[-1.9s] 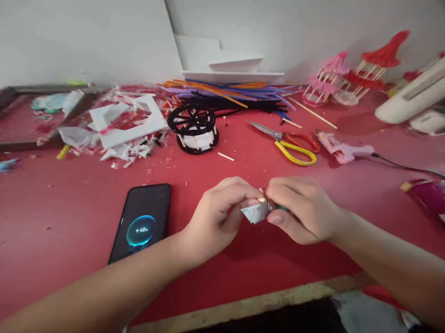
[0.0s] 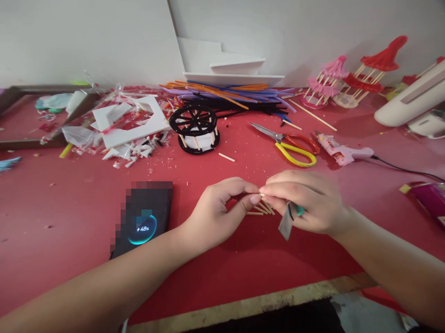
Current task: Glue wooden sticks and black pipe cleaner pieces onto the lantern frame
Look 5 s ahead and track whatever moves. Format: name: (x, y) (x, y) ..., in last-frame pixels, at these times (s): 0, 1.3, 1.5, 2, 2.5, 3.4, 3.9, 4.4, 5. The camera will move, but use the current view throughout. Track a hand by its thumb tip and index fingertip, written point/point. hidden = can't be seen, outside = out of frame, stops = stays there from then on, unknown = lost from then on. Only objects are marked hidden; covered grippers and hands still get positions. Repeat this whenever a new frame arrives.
utility knife with black and teal handle: (293, 214) (272, 203) (269, 202) (268, 203) (270, 204) (295, 164) (289, 206) (294, 191) (291, 201)
short wooden stick: (261, 195) (259, 193) (260, 194) (261, 196) (262, 197) (255, 190) (259, 194) (266, 181) (262, 190)
short wooden stick: (227, 157) (227, 157) (227, 157) (227, 157) (227, 157) (227, 157) (227, 157) (230, 159) (254, 187)
left hand: (263, 196)/(263, 202) (245, 198)/(261, 201) (243, 199)/(261, 202) (241, 202)/(262, 205) (242, 203)/(262, 208) (250, 191)/(258, 196) (255, 190)/(262, 186) (221, 158)/(229, 161) (266, 184)/(257, 183)

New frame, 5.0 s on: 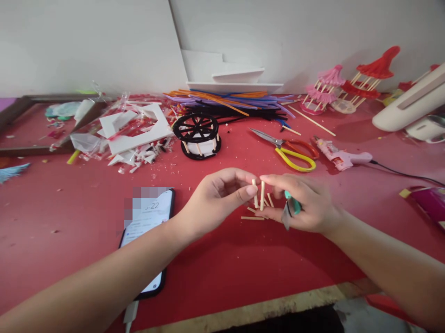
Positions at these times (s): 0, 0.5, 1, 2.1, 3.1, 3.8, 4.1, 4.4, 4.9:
utility knife with black and teal handle: (291, 206) (287, 212) (286, 213) (279, 201) (285, 208) (287, 211) (279, 210) (277, 192) (270, 200)
short wooden stick: (255, 193) (258, 202) (257, 202) (256, 192) (254, 200) (256, 202) (240, 175) (253, 191) (260, 195)
left hand: (267, 190)/(258, 189) (269, 201)/(259, 196) (270, 205)/(261, 203) (244, 199)/(256, 196) (271, 204)/(256, 197) (274, 207)/(258, 201) (250, 176)/(243, 177) (255, 192)/(257, 193) (249, 198)/(261, 199)
right hand: (262, 210)/(261, 180) (260, 216)/(257, 191) (262, 212)/(259, 193) (263, 218)/(269, 198) (262, 213)/(258, 187) (264, 214)/(258, 189) (271, 219)/(260, 196) (276, 199)/(271, 195) (268, 207)/(273, 208)

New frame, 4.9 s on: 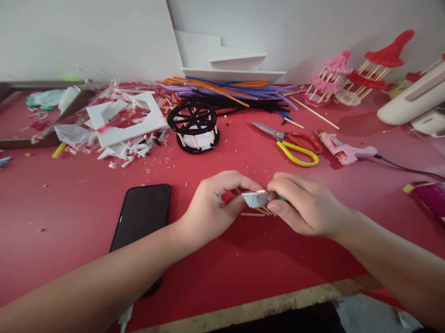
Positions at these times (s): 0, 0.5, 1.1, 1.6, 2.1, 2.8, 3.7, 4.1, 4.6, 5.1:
utility knife with black and teal handle: (273, 197) (272, 198) (274, 209) (305, 151) (329, 190) (329, 190) (326, 184) (354, 196) (379, 203) (379, 203)
black round lantern frame: (195, 127) (195, 127) (195, 127) (195, 127) (195, 127) (195, 127) (195, 127) (195, 127) (199, 129) (180, 105)
short wooden stick: (261, 191) (261, 192) (263, 203) (256, 187) (219, 191) (214, 235) hidden hidden hidden hidden
bunch of short wooden sticks: (259, 212) (259, 212) (259, 212) (259, 212) (259, 212) (250, 190) (227, 219) (166, 190) hidden hidden
left hand: (249, 195)/(262, 196) (249, 196)/(261, 197) (261, 211)/(272, 225) (252, 188)/(255, 188) (227, 195)/(222, 185) (211, 219)/(216, 210) (224, 198)/(228, 195) (189, 166)/(179, 181) (182, 121)/(186, 129) (162, 100)/(145, 100)
right hand: (269, 204)/(274, 205) (268, 205)/(274, 205) (275, 202)/(282, 206) (290, 156)/(292, 146) (288, 195)/(285, 184) (257, 197)/(248, 196) (312, 182)/(306, 175) (352, 198)/(344, 192) (231, 174)/(256, 159) (312, 274)/(326, 287)

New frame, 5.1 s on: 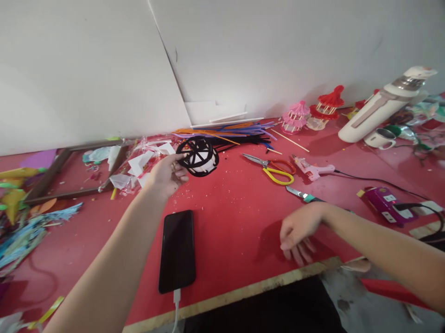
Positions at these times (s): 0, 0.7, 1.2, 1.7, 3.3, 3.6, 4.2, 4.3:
black round lantern frame: (197, 156) (179, 140) (174, 138) (233, 192) (242, 204) stops
pink hot glue gun: (312, 169) (312, 169) (312, 169) (312, 169) (280, 164) stops
left hand: (187, 156)/(178, 160) (164, 147)/(156, 149) (158, 147)/(148, 152) (221, 190)/(209, 200) (213, 178)/(211, 177) (226, 175)/(222, 171) (227, 181)/(230, 174) (227, 181)/(229, 174)
right hand: (283, 253)/(299, 265) (217, 189)/(207, 190) (226, 173)/(220, 166) (314, 167)/(310, 157) (279, 178)/(278, 169) (280, 176)/(278, 162) stops

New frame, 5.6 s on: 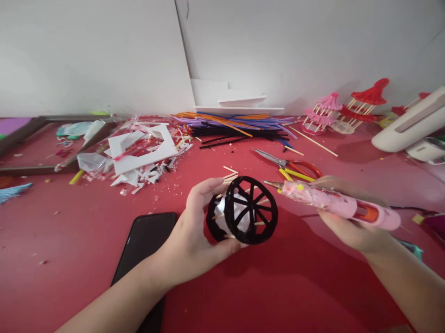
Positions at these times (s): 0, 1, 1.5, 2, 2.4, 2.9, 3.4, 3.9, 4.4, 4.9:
black round lantern frame: (243, 211) (242, 220) (242, 220) (256, 229) (264, 241) (264, 241) (264, 241) (268, 252) stops
pink hot glue gun: (335, 203) (327, 209) (328, 209) (288, 187) (284, 196) stops
short wooden stick: hidden hidden hidden hidden (227, 200) (238, 187) (280, 185) (279, 210) (274, 215) (271, 218)
left hand: (240, 238)/(223, 184) (235, 244)/(239, 193) (235, 244)/(239, 195) (249, 268)/(233, 190) (223, 208)/(216, 193) (229, 192)/(228, 199) (271, 221)/(260, 188) (260, 328)/(253, 197) (265, 314)/(264, 215) (266, 319)/(266, 215)
right hand: (315, 203)/(313, 196) (315, 208)/(313, 203) (317, 207)/(318, 202) (306, 196)/(296, 183) (315, 200)/(293, 186) (305, 190)/(296, 188) (284, 182)/(282, 178) (284, 208)/(285, 206) (278, 212)/(281, 213) (274, 214)/(277, 217)

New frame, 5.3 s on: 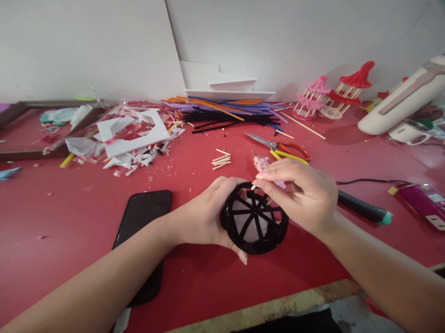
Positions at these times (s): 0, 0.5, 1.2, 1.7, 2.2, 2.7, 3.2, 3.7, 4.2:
right hand: (259, 184)/(261, 185) (256, 182)/(259, 182) (259, 182)/(258, 182) (260, 185)/(260, 185) (259, 183)/(257, 185) (257, 186)/(252, 183) stops

